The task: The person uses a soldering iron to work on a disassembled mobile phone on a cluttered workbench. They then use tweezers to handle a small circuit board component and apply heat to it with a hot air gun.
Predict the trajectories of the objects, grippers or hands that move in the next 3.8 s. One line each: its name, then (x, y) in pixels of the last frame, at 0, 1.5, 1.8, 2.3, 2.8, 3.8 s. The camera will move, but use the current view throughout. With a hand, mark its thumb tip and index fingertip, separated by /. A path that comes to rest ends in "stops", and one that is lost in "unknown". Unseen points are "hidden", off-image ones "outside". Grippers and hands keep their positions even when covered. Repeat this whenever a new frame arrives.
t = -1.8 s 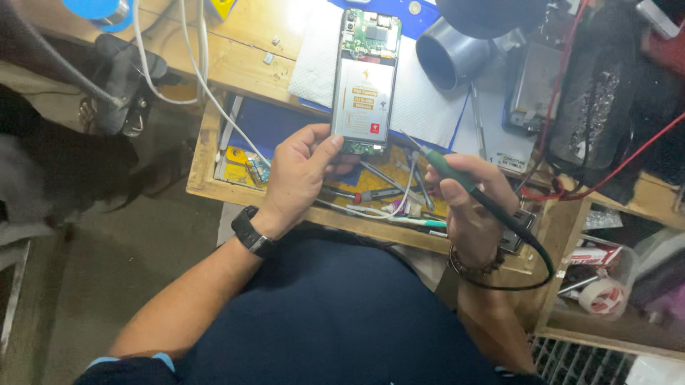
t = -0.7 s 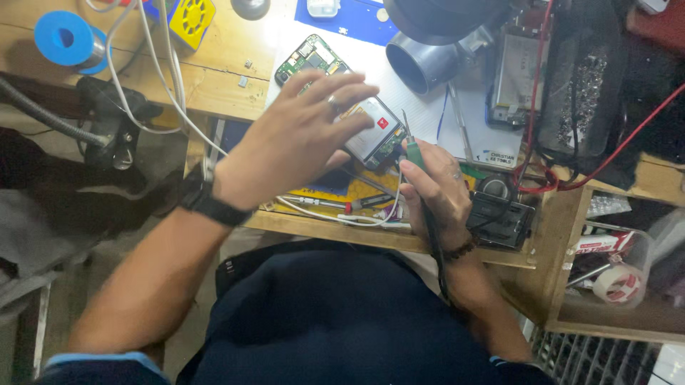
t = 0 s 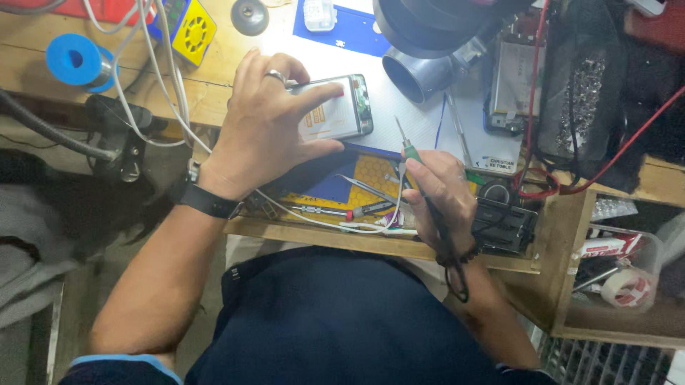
disassembled mobile phone: (307, 111) (298, 116) (304, 118) (301, 123) stops
green-handled soldering iron: (421, 179) (391, 140) (397, 149) (399, 145) (401, 149) (405, 162)
left hand: (333, 148)/(339, 91) (336, 130)/(331, 61) (338, 133)/(326, 72) (337, 140)/(323, 73) (337, 139)/(322, 77) (340, 142)/(324, 79)
right hand: (404, 188)/(410, 162) (370, 131)/(376, 109) (380, 138)/(385, 119) (371, 142)/(383, 118) (383, 140)/(387, 122) (392, 154)/(401, 139)

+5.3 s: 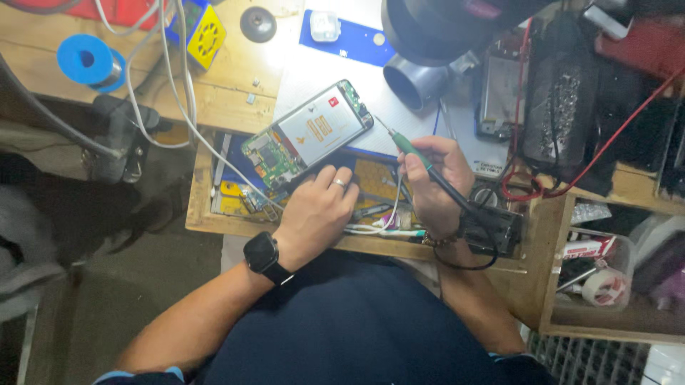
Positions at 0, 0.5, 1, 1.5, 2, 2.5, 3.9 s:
left hand: (346, 204)/(347, 192) (347, 199)/(343, 183) (370, 196)/(392, 173) (334, 133)/(347, 110) (339, 131)/(351, 107) (336, 132)/(352, 107) (330, 132)/(348, 109)

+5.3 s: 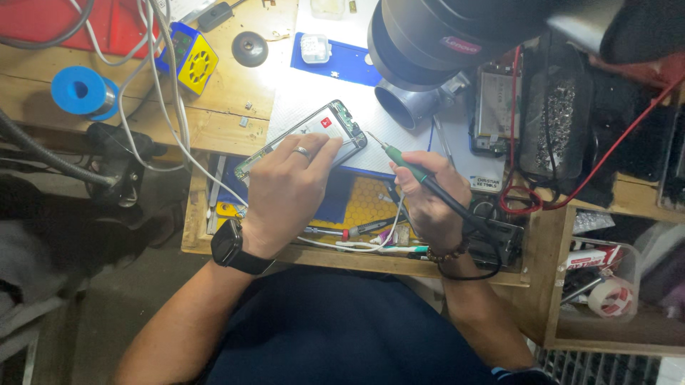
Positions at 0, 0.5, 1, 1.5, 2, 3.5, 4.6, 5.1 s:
left hand: (322, 158)/(336, 137) (324, 162)/(338, 137) (325, 159)/(339, 137) (324, 162)/(337, 138) (323, 160)/(336, 138) (336, 154)/(348, 139) (322, 151)/(329, 131) (311, 143)/(313, 120)
right hand: (399, 168)/(408, 156) (400, 168)/(407, 157) (398, 170)/(407, 160) (397, 170)/(404, 159) (397, 170)/(402, 159) outside outside outside

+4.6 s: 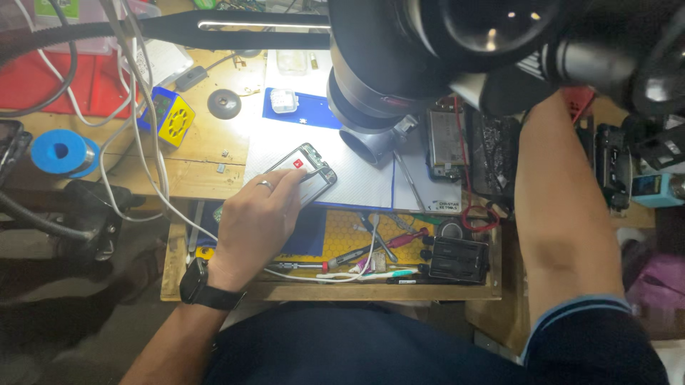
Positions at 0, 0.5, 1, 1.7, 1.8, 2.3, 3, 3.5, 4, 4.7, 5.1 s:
disassembled mobile phone: (281, 187) (281, 187) (279, 191) (275, 191) (274, 191) (275, 189) (271, 192) (271, 195) stops
curved metal tweezers: hidden hidden (279, 174) (270, 177) (269, 177) (269, 177) (266, 183) (268, 185) stops
left hand: (295, 189)/(300, 172) (285, 183)/(285, 164) (305, 201)/(275, 169) (299, 209)/(268, 163) (298, 210)/(267, 163) (298, 211)/(266, 165) (291, 215)/(259, 166) (288, 214)/(260, 167) (285, 215)/(264, 170) (293, 220)/(268, 171) (292, 217)/(269, 170)
right hand: (467, 18)/outside (497, 21)/outside (354, 215)/(352, 194) (310, 182)/(313, 161) (309, 180)/(313, 160) (312, 173)/(315, 160) (312, 169)/(313, 167) (311, 172)/(314, 175) (314, 175)/(316, 178) (317, 175)/(318, 181) (339, 177)/(329, 185)

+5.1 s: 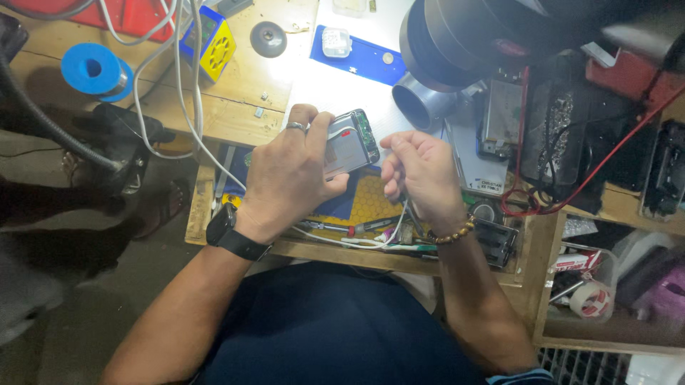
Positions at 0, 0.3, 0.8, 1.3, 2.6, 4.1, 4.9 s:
right hand: (396, 138)/(382, 145) (392, 149)/(380, 149) (386, 149)/(378, 145) (383, 141)/(376, 138) (370, 151)/(370, 142) (369, 145)/(373, 142) (365, 155)/(372, 143)

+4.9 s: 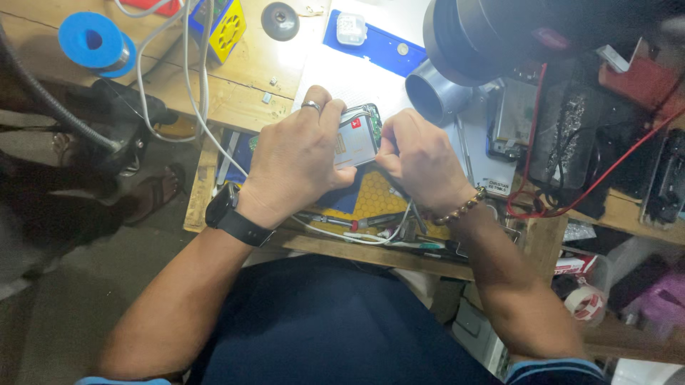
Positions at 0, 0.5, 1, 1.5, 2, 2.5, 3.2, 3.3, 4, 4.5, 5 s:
disassembled mobile phone: (320, 143) (325, 141) (321, 143) (318, 145) (317, 146) (324, 143) (335, 135) (339, 137) (335, 138) stops
curved metal tweezers: (339, 122) (342, 120) (342, 121) (340, 123) (338, 124) (341, 122) (354, 123) (356, 130) (361, 161) (367, 185) (371, 203)
left hand: (351, 166)/(336, 115) (352, 169)/(338, 115) (350, 169)/(336, 120) (349, 168)/(335, 119) (349, 169)/(334, 120) (351, 170)/(337, 116) (354, 158)/(358, 112) (359, 160)/(360, 116) (381, 165)/(375, 149) (379, 225)/(367, 153) (351, 169)/(357, 140)
right hand: (380, 148)/(389, 135) (391, 144)/(394, 132) (384, 140)/(394, 136) (378, 150)/(390, 138) (382, 152)/(389, 139) (398, 152)/(402, 145) (437, 220)/(435, 208) (447, 217)/(445, 207) (350, 210)/(350, 186) (385, 215)/(382, 205) (392, 209)/(393, 205)

